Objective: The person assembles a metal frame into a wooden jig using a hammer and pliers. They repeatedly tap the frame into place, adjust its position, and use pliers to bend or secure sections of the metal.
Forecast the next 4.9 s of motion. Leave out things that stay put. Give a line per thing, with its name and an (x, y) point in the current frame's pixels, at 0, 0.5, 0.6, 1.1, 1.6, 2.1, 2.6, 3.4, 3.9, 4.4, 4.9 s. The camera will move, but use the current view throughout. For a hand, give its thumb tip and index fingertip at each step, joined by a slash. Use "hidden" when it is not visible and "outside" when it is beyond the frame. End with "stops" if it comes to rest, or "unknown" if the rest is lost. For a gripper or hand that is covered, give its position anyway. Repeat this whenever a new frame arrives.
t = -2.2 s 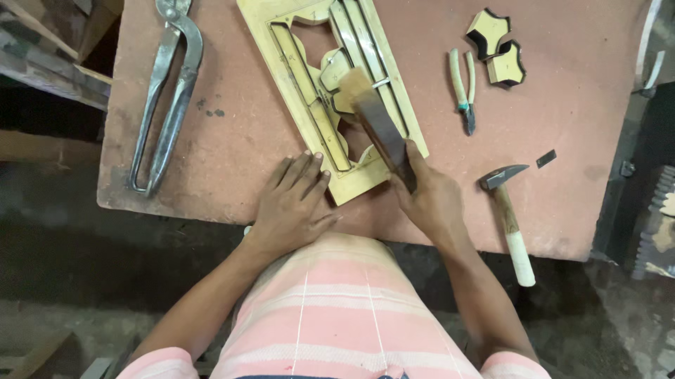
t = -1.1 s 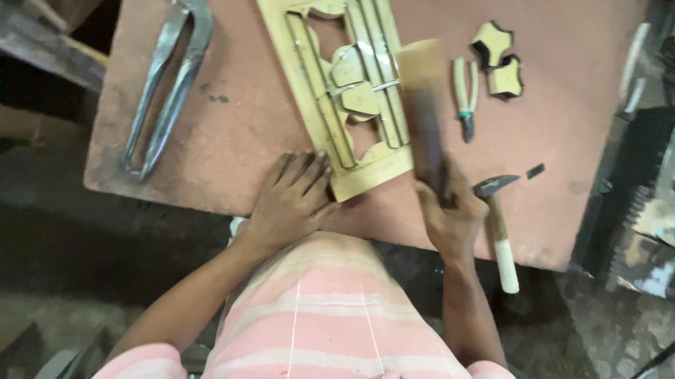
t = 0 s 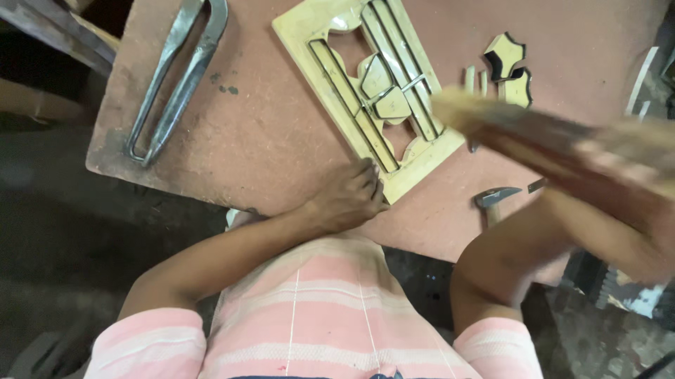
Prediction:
wooden die board with metal rules: (369, 93) (389, 94) (389, 94) (389, 94) (389, 94) (385, 97) (387, 89) (385, 91) (384, 94) (384, 90) (349, 102)
long dark wooden block: (548, 149) (580, 104) (595, 108) (578, 148) (497, 168) (522, 183) stops
hammer with white grip: (493, 208) (493, 208) (493, 208) (493, 208) (503, 234) (506, 243) (428, 172) (510, 177) (519, 143) (556, 211) (477, 209)
small printed wooden insert: (392, 104) (409, 107) (409, 107) (409, 107) (409, 107) (406, 112) (409, 103) (405, 104) (406, 107) (405, 103) (370, 108)
left hand: (381, 205)/(374, 176) (365, 184)/(376, 166) (360, 181)/(373, 162) (360, 180)/(374, 166) (360, 177)/(366, 138) (352, 141)/(357, 109) (354, 151)/(354, 122) (353, 149)/(351, 113) (346, 134)/(351, 102) (351, 147)/(352, 119) (350, 170)/(336, 150)
right hand: (635, 146)/(657, 115) (581, 108)/(599, 71) (603, 135)/(624, 96) (663, 202)/(643, 152) (470, 159)/(496, 158) (496, 249)/(511, 259) (417, 186)/(416, 193) (462, 167)/(463, 171) (463, 111)/(467, 127) (531, 178)/(530, 193) (458, 204)/(462, 205)

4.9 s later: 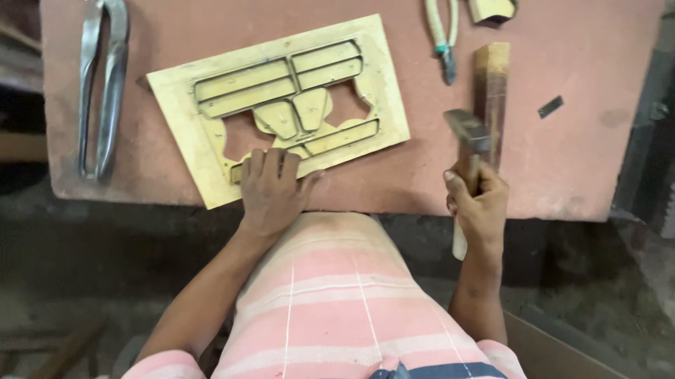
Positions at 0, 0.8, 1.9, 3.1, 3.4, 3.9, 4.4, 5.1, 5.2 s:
wooden die board with metal rules: (285, 111) (281, 127) (304, 64) (310, 62) (287, 75) (232, 145) (265, 114) (291, 118) (291, 118)
hammer with white grip: (468, 174) (509, 186) (362, 180) (378, 149) (447, 266) (452, 195) (451, 187) stops
small pliers with cream handles: (444, 38) (444, 38) (444, 38) (444, 38) (444, 38) (444, 38) (453, 36) (448, 66) (429, 89)
small bent dark metal strip: hidden hidden hidden hidden hidden (274, 166) (276, 143) stops
small printed wooden insert: (310, 108) (308, 114) hidden hidden (425, 28) stops
left hand: (320, 175)/(296, 161) (217, 206)/(214, 188) outside outside outside (110, 102)/(33, 75) (267, 146)/(248, 103) (311, 155)/(273, 109) (309, 106)/(282, 80)
right hand: (449, 172)/(453, 172) (453, 161)/(464, 174) (353, 163)/(376, 152) (354, 143)/(380, 140) (437, 238)/(452, 229) (433, 182)/(450, 170) (434, 31)/outside (489, 25)/(478, 21) (512, 18)/(461, 35)

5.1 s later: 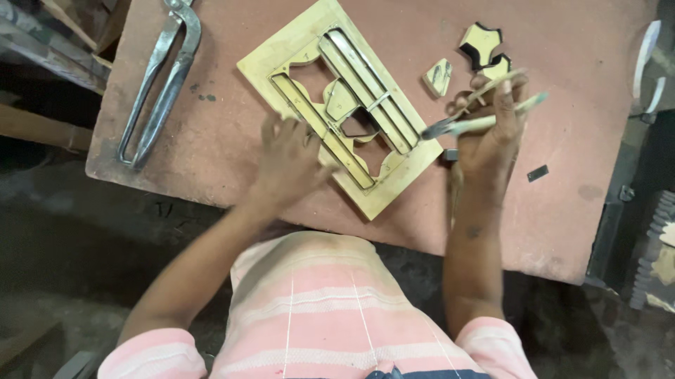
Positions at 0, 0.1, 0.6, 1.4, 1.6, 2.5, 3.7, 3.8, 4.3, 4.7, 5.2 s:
small pliers with cream handles: (477, 116) (464, 128) (417, 120) (529, 174) (472, 150) (467, 145) stops
large steel tin snips: (167, 68) (167, 68) (167, 68) (167, 68) (167, 68) (225, 90) (387, 112) (394, 119) (302, 83) (248, 82) (236, 100)
small bent dark metal strip: (361, 124) (361, 124) (373, 124) (488, 156) (374, 159) (254, 252) (257, 193) (252, 197) (40, 3) outside (97, 9)
left hand: (340, 175)/(318, 129) (350, 132)/(331, 109) (381, 80)/(392, 40) (415, 144)/(406, 113) (394, 153)/(392, 147) (280, 248)/(261, 233) (337, 224)/(316, 178) (326, 220)/(305, 175) (119, 13)/outside (179, 20)/outside (143, 29)/(87, 6)
right hand: (504, 98)/(494, 95) (523, 95)/(484, 100) (474, 111)/(453, 95) (648, 172)/(606, 149) (553, 140)/(520, 106) (221, 115)/(236, 130) (358, 166)/(342, 145) (356, 170)/(339, 155) (318, 146)/(306, 140) (269, 142)/(255, 131) (267, 157)/(248, 143)

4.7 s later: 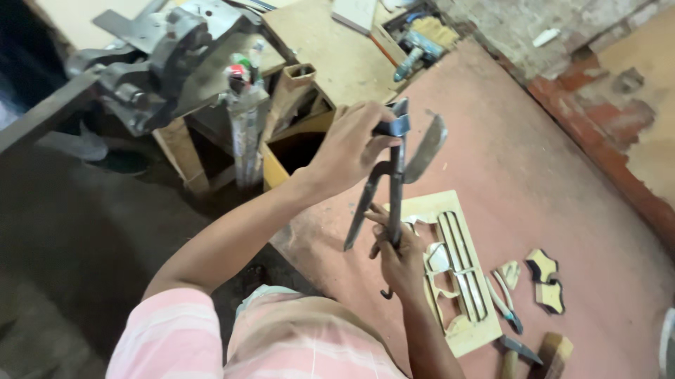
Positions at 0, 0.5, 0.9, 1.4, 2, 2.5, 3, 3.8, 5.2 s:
large steel tin snips: (392, 184) (377, 191) (379, 193) (379, 193) (375, 178) (375, 179) (378, 180) stops
small bent dark metal strip: (392, 121) (375, 123) (383, 136) (393, 154) (390, 154) (388, 154) (389, 149) (398, 152) (394, 154)
left hand: (393, 140)/(386, 125) (379, 137)/(367, 118) (382, 151)/(371, 130) (391, 167)/(385, 148) (381, 164)/(384, 152) (375, 165)/(383, 154) (379, 159)/(379, 150) (385, 160)/(389, 153) (385, 163)/(383, 156)
right hand: (377, 227)/(370, 215) (370, 237)/(361, 222) (368, 243)/(361, 218) (370, 243)/(366, 212) (365, 231)/(355, 203) (360, 223)/(354, 200) (359, 224)/(355, 202) (363, 222)/(359, 200) (361, 228)/(356, 205)

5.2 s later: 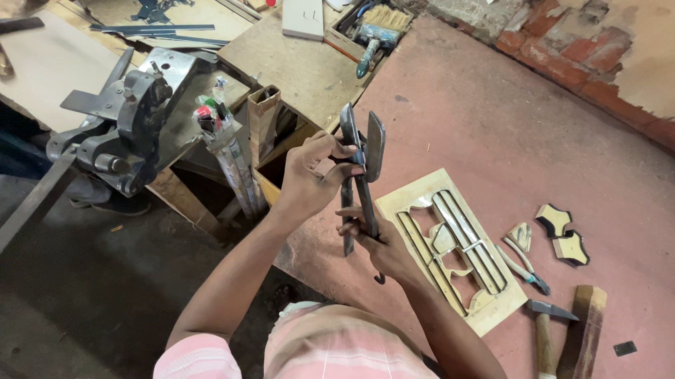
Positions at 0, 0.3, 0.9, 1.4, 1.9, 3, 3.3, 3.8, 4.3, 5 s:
large steel tin snips: (359, 186) (358, 187) (355, 189) (357, 184) (351, 178) (359, 176) (355, 166) (348, 176) (356, 175) (357, 156)
small bent dark metal strip: (355, 156) (356, 158) (353, 160) (358, 166) (353, 161) (351, 168) (345, 162) (322, 159) (226, 117) (405, 294)
left hand: (351, 166)/(345, 162) (352, 168)/(349, 161) (348, 171)/(347, 164) (360, 178)/(352, 162) (349, 184)/(353, 163) (344, 179)/(353, 165) (346, 171)/(343, 161) (323, 158)/(323, 161) (223, 119)/(216, 102) (322, 247)/(319, 210)
right hand: (352, 233)/(341, 213) (353, 231)/(342, 212) (350, 230)/(340, 214) (339, 243)/(350, 214) (329, 250)/(335, 219) (350, 226)/(339, 192) (335, 228)/(338, 208) (321, 229)/(333, 227) (320, 210)/(332, 202) (388, 302)/(410, 282)

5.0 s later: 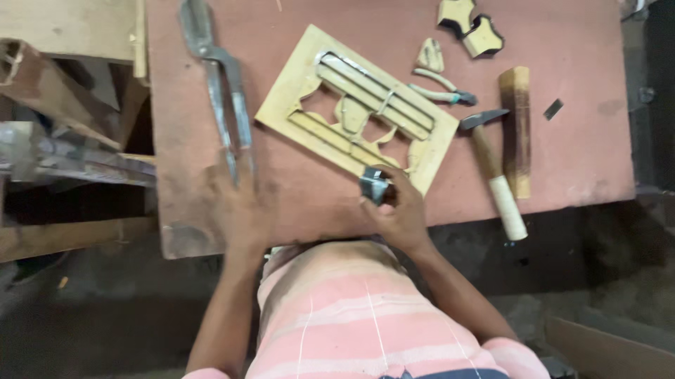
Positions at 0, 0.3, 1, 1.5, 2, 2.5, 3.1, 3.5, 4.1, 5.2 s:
wooden die board with metal rules: (359, 114) (359, 114) (319, 104) (330, 100) (336, 102) (330, 107) stops
long dark wooden block: (516, 132) (516, 132) (516, 132) (516, 132) (516, 132) (516, 132) (508, 114) (549, 112) (389, 135) (426, 137)
large steel tin snips: (221, 89) (200, 118) stops
small bent dark metal strip: (376, 185) (426, 171) (397, 155) (435, 120) (434, 146) (351, 120) (353, 117) (354, 118) (347, 116) (396, 117)
left hand: (273, 189)/(244, 155) (184, 182)/(158, 164) (345, 179)/(332, 134) (323, 141)/(281, 106) (281, 63)/(262, 45) (345, 141)/(343, 116) (333, 142)/(337, 135) (335, 141)/(335, 133) (333, 139)/(333, 130) (387, 133)/(381, 134)
right hand: (364, 202)/(374, 171) (414, 183)/(423, 160) (391, 170)/(388, 143) (426, 133)/(429, 110) (425, 158)/(434, 130) (364, 134)/(348, 110) (481, 123)/(514, 101) (546, 139)/(529, 133) (405, 174)/(410, 128) (375, 138)/(379, 109)

